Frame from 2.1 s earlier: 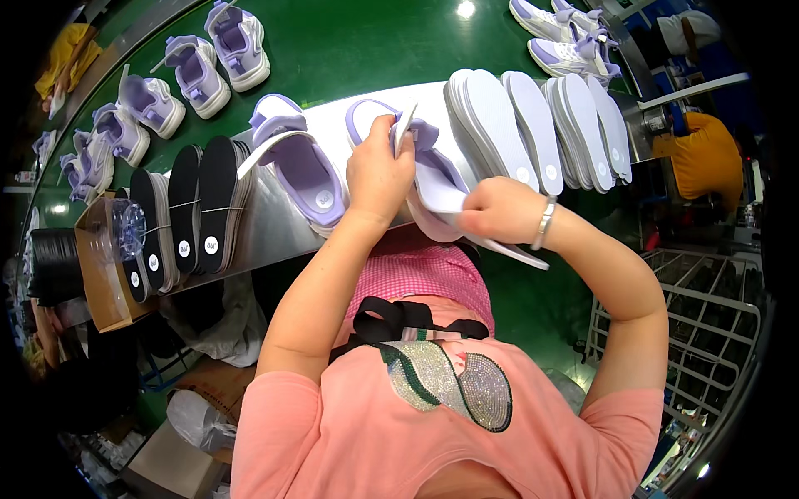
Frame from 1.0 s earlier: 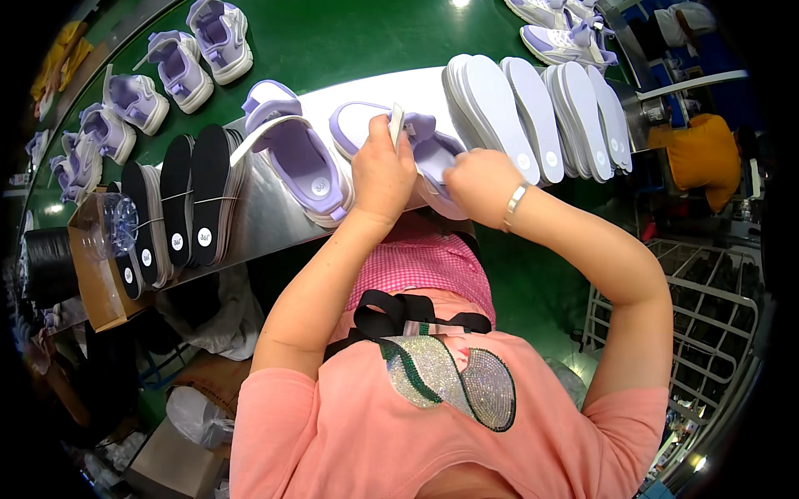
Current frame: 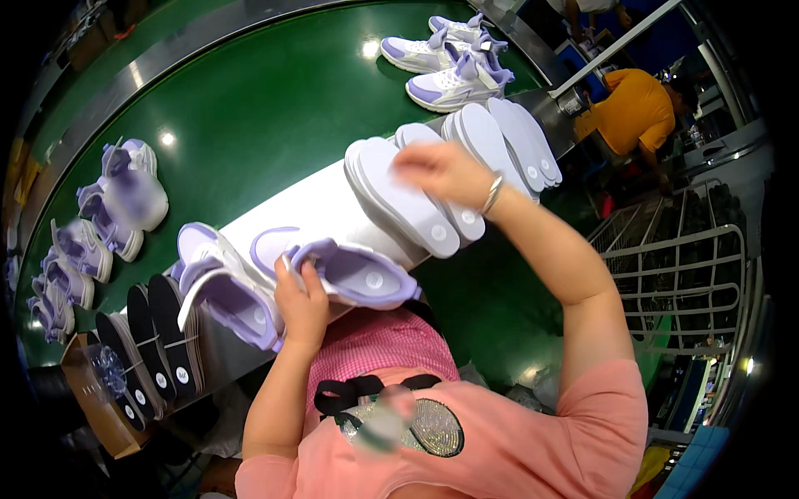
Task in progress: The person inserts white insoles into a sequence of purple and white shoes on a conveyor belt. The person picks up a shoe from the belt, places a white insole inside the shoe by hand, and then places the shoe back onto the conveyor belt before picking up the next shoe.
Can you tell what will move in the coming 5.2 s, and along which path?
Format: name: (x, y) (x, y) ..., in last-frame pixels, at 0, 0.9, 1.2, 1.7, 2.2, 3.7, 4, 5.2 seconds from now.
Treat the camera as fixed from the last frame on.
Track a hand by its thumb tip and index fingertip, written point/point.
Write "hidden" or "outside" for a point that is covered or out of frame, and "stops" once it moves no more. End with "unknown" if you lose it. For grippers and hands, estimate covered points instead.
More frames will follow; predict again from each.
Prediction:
purple and white sneaker: (227, 289) (227, 289) (227, 289) (227, 289) (227, 289) (227, 289) (227, 289) (217, 255)
purple and white sneaker: (335, 268) (332, 277) (335, 276) (331, 277) (337, 265) (340, 248) (337, 270) (280, 238)
purple and white sneaker: (477, 52) (467, 55) (463, 68) stops
white insole: (358, 274) (359, 296) (358, 289) (352, 290) (359, 276) (367, 253) (370, 278) (293, 248)
left hand: (307, 264)/(293, 250) (305, 284)/(293, 272) (306, 275)/(293, 262) (299, 275)/(288, 262) (310, 261)/(300, 248) (325, 249)/(308, 233) (317, 286)/(303, 274) (287, 265)/(228, 235)
right hand: (402, 180)/(397, 175) (468, 60)/(479, 53) (572, 174)/(582, 188) (547, 167)/(549, 175) (536, 160)/(538, 144) (401, 289)/(394, 278) (412, 272)/(391, 249) (312, 312)/(312, 292)

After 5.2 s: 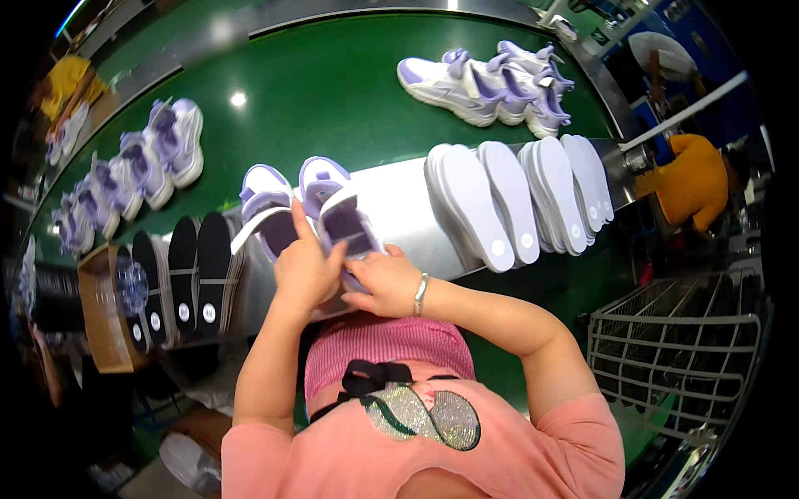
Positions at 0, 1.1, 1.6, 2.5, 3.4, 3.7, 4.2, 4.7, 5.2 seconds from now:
purple and white sneaker: (271, 218) (245, 111) stops
purple and white sneaker: (337, 218) (296, 107) stops
purple and white sneaker: (449, 87) (425, 69) (356, 242) (376, 241) (342, 243) (347, 244) (340, 221) (362, 229) (352, 221)
purple and white sneaker: (502, 91) (483, 78) (415, 210) (445, 211) stops
white insole: (347, 231) (303, 96) (303, 96) (303, 96) hidden hidden hidden hidden hidden
white insole: (476, 206) (476, 206) (476, 206) (476, 206) (472, 180) (517, 167) (426, 246) (389, 245) hidden
left hand: (340, 245)/(288, 202) (348, 202)/(336, 183) (352, 216)/(333, 195) (365, 212)/(365, 195) (322, 210)/(312, 189) (330, 216)/(317, 192) (345, 217)/(323, 189) (352, 213)/(331, 185) (359, 230)/(339, 188)
right hand: (352, 296)/(356, 278) (458, 83)/(472, 77) (411, 283)/(420, 262) (376, 282)/(376, 280) (460, 210)/(481, 195) (501, 189)/(507, 188) (389, 283)/(390, 275) (416, 279)/(421, 265) (369, 260)/(367, 253)

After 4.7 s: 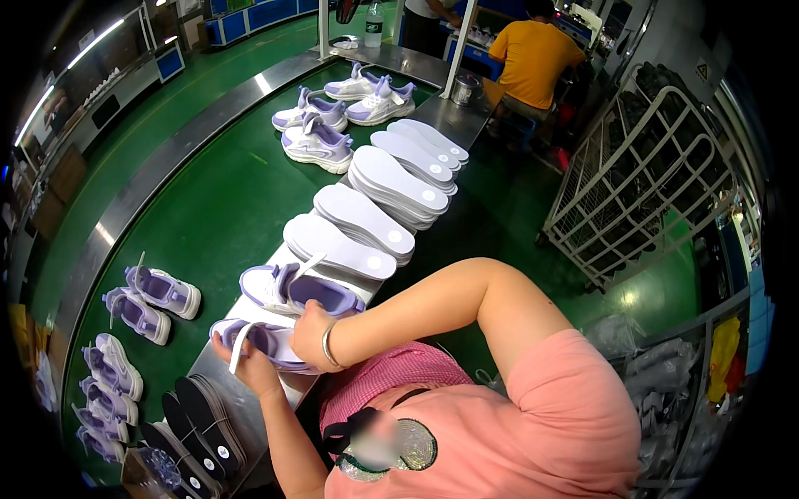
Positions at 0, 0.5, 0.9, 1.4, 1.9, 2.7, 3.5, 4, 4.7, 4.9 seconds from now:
purple and white sneaker: (265, 346) (257, 343) (267, 346) (267, 342) (281, 336) (252, 351) (245, 353) (229, 345) (235, 348) (235, 348)
white insole: (282, 346) hidden hidden hidden (299, 334) (262, 359) (261, 367) (235, 355) (244, 361) (244, 361)
white insole: (365, 218) (365, 218) (365, 218) (365, 218) (365, 218) (365, 218) (365, 218) (360, 211) (378, 270) (372, 300)
left hand: (244, 342)/(218, 332) (256, 351)/(222, 331) (260, 351)/(224, 330) (264, 343)/(226, 326) (259, 332)/(231, 325) (206, 338)/(205, 334) (129, 456)/(116, 460) (287, 354)/(269, 339) (280, 274)/(267, 271) (280, 278)/(274, 281)
right hand: (318, 357)/(315, 343) (283, 365)/(280, 360) (284, 361)/(276, 352) (281, 357)/(267, 349) (336, 349)/(334, 341) (257, 316)/(259, 316) (354, 305)/(347, 290) (366, 225)/(370, 207) (379, 270)/(385, 275) (346, 285)/(359, 292)

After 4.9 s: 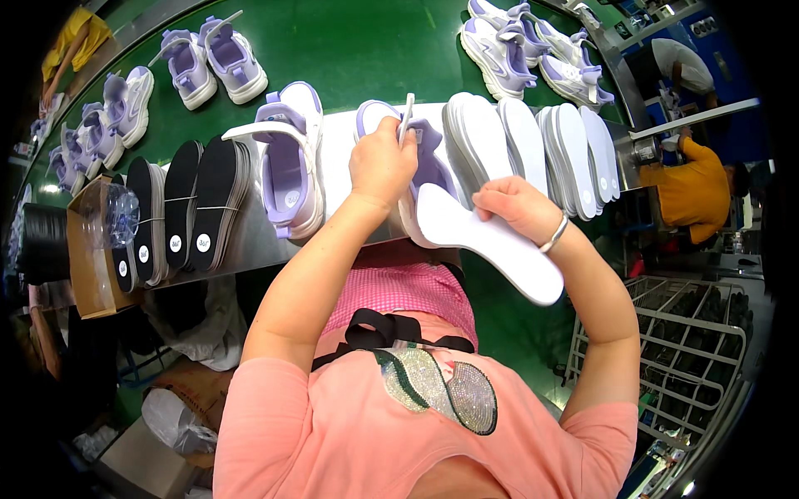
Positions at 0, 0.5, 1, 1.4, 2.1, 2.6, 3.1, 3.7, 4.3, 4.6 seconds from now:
purple and white sneaker: (290, 162) (290, 162) (290, 162) (290, 162) (290, 162) (290, 162) (290, 162) (290, 162) (290, 162) (289, 139)
purple and white sneaker: (415, 168) (414, 169) (412, 162) (410, 173) (409, 170) (410, 171) (410, 173) (401, 183) (412, 171) (360, 152)
white insole: (287, 181) (287, 181) (287, 181) (287, 181) (287, 181) (287, 181) (287, 181) (287, 181) (287, 181) (284, 163)
white insole: (489, 242) (483, 244) (473, 229) (463, 242) (431, 182) (433, 185) (435, 188) (426, 204) (444, 194) (369, 165)
left hand: (411, 135)/(398, 131) (408, 137)/(396, 136) (405, 134)/(394, 137) (413, 150)/(402, 145) (408, 155)/(398, 144) (408, 150)/(398, 139) (408, 153)/(398, 143) (383, 177)/(376, 162) (409, 175)/(386, 142) (357, 185)/(312, 138)
right hand: (476, 204)/(479, 222) (469, 267)/(499, 245) (471, 252)/(488, 236) (436, 203)/(447, 205) (444, 209)/(449, 206) (434, 208)/(439, 207) (460, 225)/(458, 220) (468, 208)/(454, 185) (449, 240)/(450, 232) (363, 226)/(379, 223)

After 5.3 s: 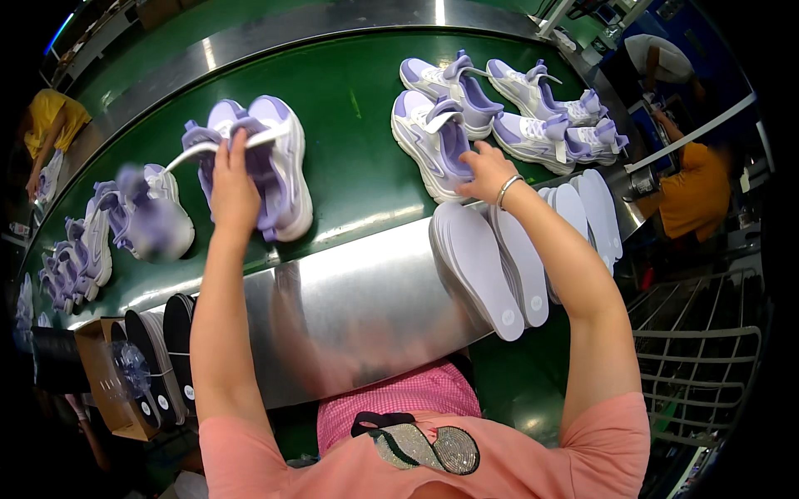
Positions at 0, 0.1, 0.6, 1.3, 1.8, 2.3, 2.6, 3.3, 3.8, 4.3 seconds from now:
purple and white sneaker: (222, 156) (219, 141) (196, 181) stops
purple and white sneaker: (280, 165) (271, 153) (243, 176) stops
purple and white sneaker: (432, 143) (429, 139) (409, 112) (308, 354) (314, 357) (320, 363) (334, 358) (338, 356) (341, 333) (345, 327)
purple and white sneaker: (449, 87) (449, 87) (456, 98) (368, 299) (397, 293) stops
white insole: (227, 229) (224, 216) (216, 157) hidden hidden hidden hidden hidden hidden hidden
white insole: (275, 173) (267, 156) (266, 150) hidden hidden hidden hidden hidden hidden hidden
white insole: hidden hidden (489, 265) (489, 265) (488, 246) (513, 239) (424, 371) (369, 362) hidden hidden
left hand: (245, 180)/(244, 134) (251, 166)/(240, 125) (352, 272)/(336, 249) (366, 328)/(314, 300) (351, 318)/(319, 302) (343, 319)/(325, 301) (331, 306)/(323, 303) (345, 334)/(327, 308) (346, 331)/(323, 307) (352, 330)/(327, 308)
right hand: (465, 183)/(464, 165) (466, 175)/(463, 162) (449, 133)/(462, 127) (400, 385)/(403, 357) (480, 261)/(499, 249) (514, 262)/(526, 267) (418, 378)/(422, 374) (398, 377)/(403, 370) (375, 359)/(376, 349) (366, 341)/(345, 316)

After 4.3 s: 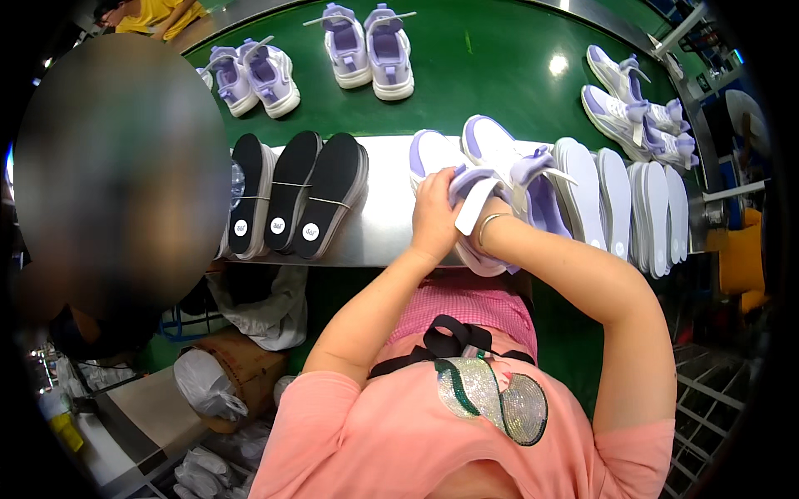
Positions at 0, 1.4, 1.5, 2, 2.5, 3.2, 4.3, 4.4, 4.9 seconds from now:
purple and white sneaker: (459, 197) (468, 209) (468, 208) (432, 178) stops
purple and white sneaker: (518, 178) (518, 178) (518, 178) (518, 178) (508, 185) (507, 192) (525, 201) stops
white insole: hidden (487, 230) (488, 229) (452, 209) (416, 192) stops
white insole: (614, 202) (614, 202) (614, 202) (614, 202) (614, 202) (623, 194) (559, 249) (548, 223) (546, 219)
left hand: (470, 195)/(454, 171) (448, 155)/(462, 178) (447, 151)/(461, 173) (475, 203)/(475, 181) (267, 142)/(242, 118) (505, 168)/(500, 129) (537, 192)/(532, 163) stops
right hand: (467, 225)/(454, 199) (472, 174)/(469, 160) (470, 177)/(470, 170) (504, 197)/(503, 190) (544, 241)/(546, 229) (625, 203)/(632, 210) (547, 243)/(552, 231) (552, 251)/(562, 236) (552, 241)/(555, 240)

